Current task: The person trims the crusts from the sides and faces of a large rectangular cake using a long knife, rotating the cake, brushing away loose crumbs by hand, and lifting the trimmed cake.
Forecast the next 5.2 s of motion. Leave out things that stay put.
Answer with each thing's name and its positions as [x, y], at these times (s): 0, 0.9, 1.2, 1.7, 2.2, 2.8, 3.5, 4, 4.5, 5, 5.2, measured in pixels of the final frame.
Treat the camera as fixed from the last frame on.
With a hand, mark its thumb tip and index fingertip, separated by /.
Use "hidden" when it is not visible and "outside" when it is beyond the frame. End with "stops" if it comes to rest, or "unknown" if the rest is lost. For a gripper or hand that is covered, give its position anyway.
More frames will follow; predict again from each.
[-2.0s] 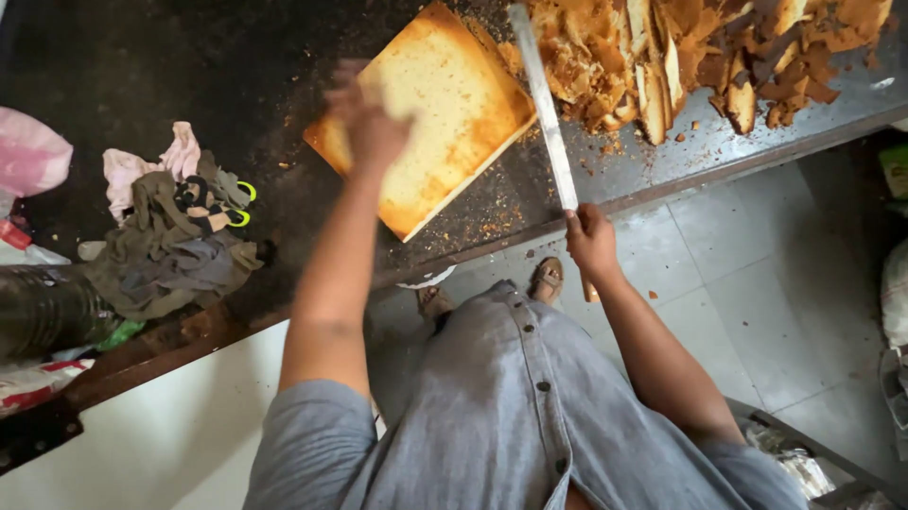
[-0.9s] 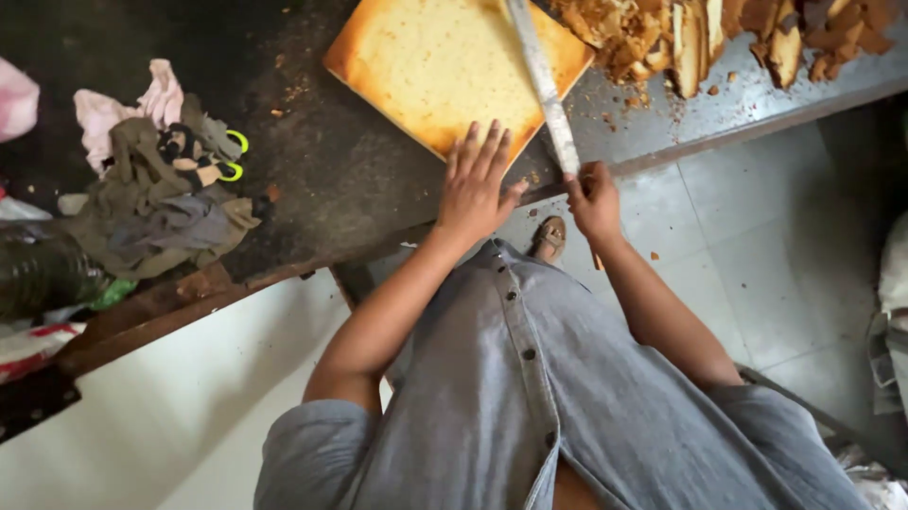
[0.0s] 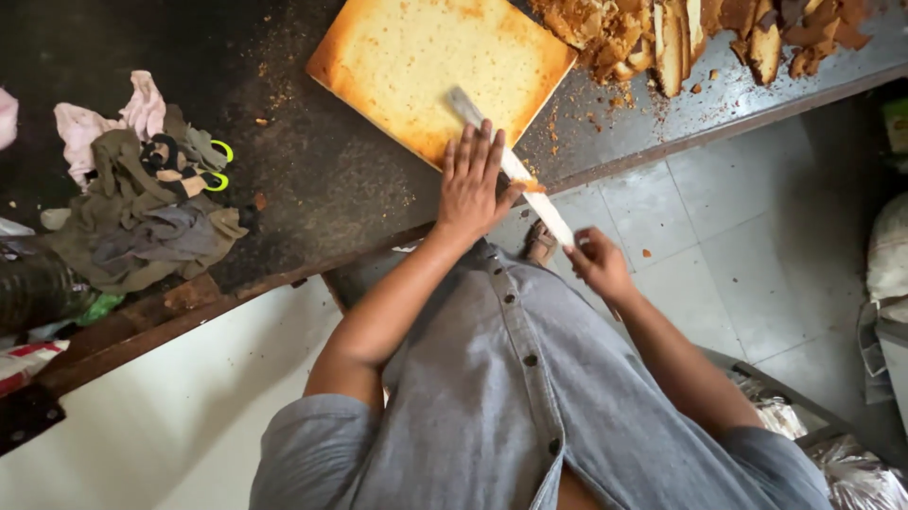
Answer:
large rectangular sponge cake: [443, 67] [437, 77] [440, 75] [437, 75] [437, 72] [430, 72] [462, 89] [456, 94] [463, 94] [464, 101] [454, 89]
long knife with wooden handle: [535, 197] [498, 190] [525, 140] [475, 179] [456, 182] [555, 101] [583, 86] [567, 50] [576, 27] [539, 58] [543, 2]
left hand: [522, 185]/[497, 131] [507, 202]/[484, 156] [462, 168]/[424, 138] [412, 182]/[434, 166] [401, 187]/[428, 165] [397, 66]/[414, 42] [397, 137]/[357, 129] [492, 143]/[462, 95] [497, 141]/[467, 92] [363, 135]/[363, 125] [369, 174]/[374, 159]
right hand: [565, 242]/[573, 235] [546, 237]/[556, 227] [558, 205]/[570, 199] [516, 215]/[526, 200] [500, 224]/[511, 214] [558, 165]/[569, 163] [599, 159]/[604, 125] [590, 124]/[587, 89] [603, 98]/[603, 62] [548, 102]/[547, 79] [549, 35]/[548, 27]

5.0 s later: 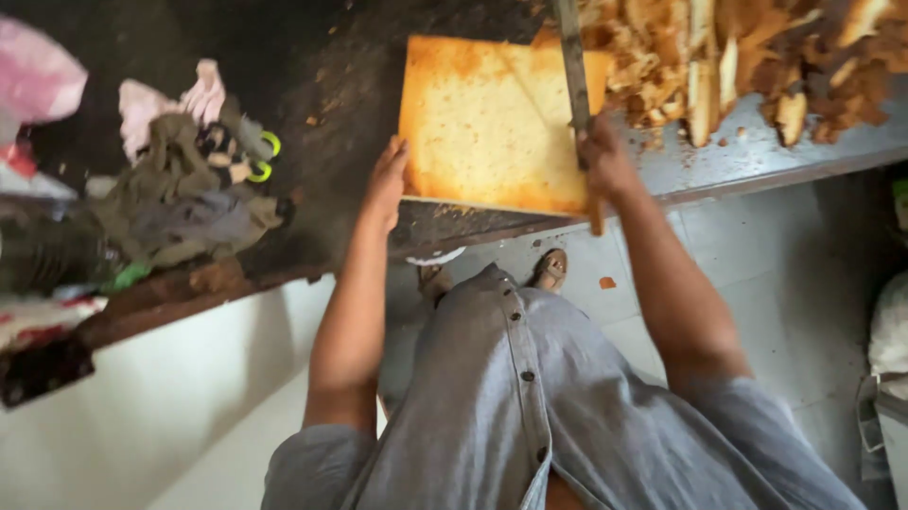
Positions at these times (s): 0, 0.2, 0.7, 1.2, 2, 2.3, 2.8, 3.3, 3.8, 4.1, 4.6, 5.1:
large rectangular sponge cake: [502, 127] [495, 116] [501, 133] [494, 116] [484, 113] [486, 112] [487, 111] [490, 110] [494, 111] [497, 115] [514, 112] [522, 101]
long knife with wooden handle: [579, 99] [594, 47] [523, 187] [474, 190] [492, 219] [491, 221] [486, 234] [455, 207] [525, 161] [496, 207] [469, 204] [519, 172]
left hand: [404, 146]/[404, 136] [404, 182]/[409, 169] [431, 206]/[417, 186] [423, 191]/[406, 174] [412, 186]/[397, 169] [412, 185]/[396, 168] [409, 187]/[395, 170] [407, 187]/[393, 169] [398, 183]/[406, 162] [394, 185]/[407, 164] [400, 183]/[420, 164] [402, 172]/[430, 167]
right hand: [582, 141]/[583, 120] [592, 80]/[592, 72] [541, 221]/[552, 238] [503, 229]/[518, 238] [508, 253]/[522, 259] [510, 256]/[527, 264] [508, 268]/[521, 270] [474, 250]/[488, 256] [535, 186]/[544, 194] [511, 243]/[529, 253] [486, 238]/[501, 244] [529, 219]/[540, 233]

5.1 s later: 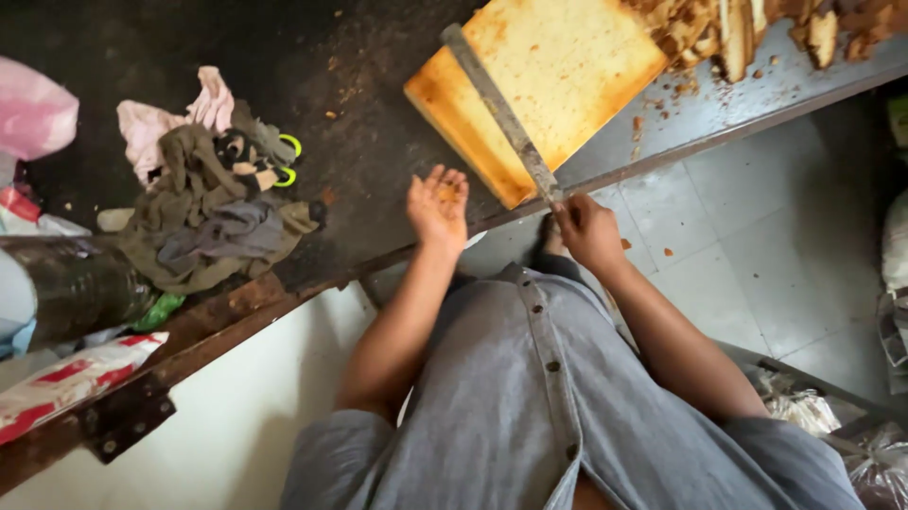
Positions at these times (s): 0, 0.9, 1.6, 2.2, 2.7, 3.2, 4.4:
large rectangular sponge cake: [536, 81] [536, 81] [536, 81] [536, 81] [536, 81] [502, 91] [487, 81]
long knife with wooden handle: [531, 157] outside outside stops
left hand: [413, 178]/[440, 168] [601, 28]/outside [391, 139]/[358, 130] [391, 143]/[352, 126] [391, 148]/[352, 130] [434, 166]/[458, 169] [389, 134]/[355, 58]
right hand: [554, 205]/[567, 218] outside [468, 6]/outside [388, 78]/[393, 33] [510, 54]/[519, 11] [628, 64]/[641, 50] [571, 100]/[578, 42]

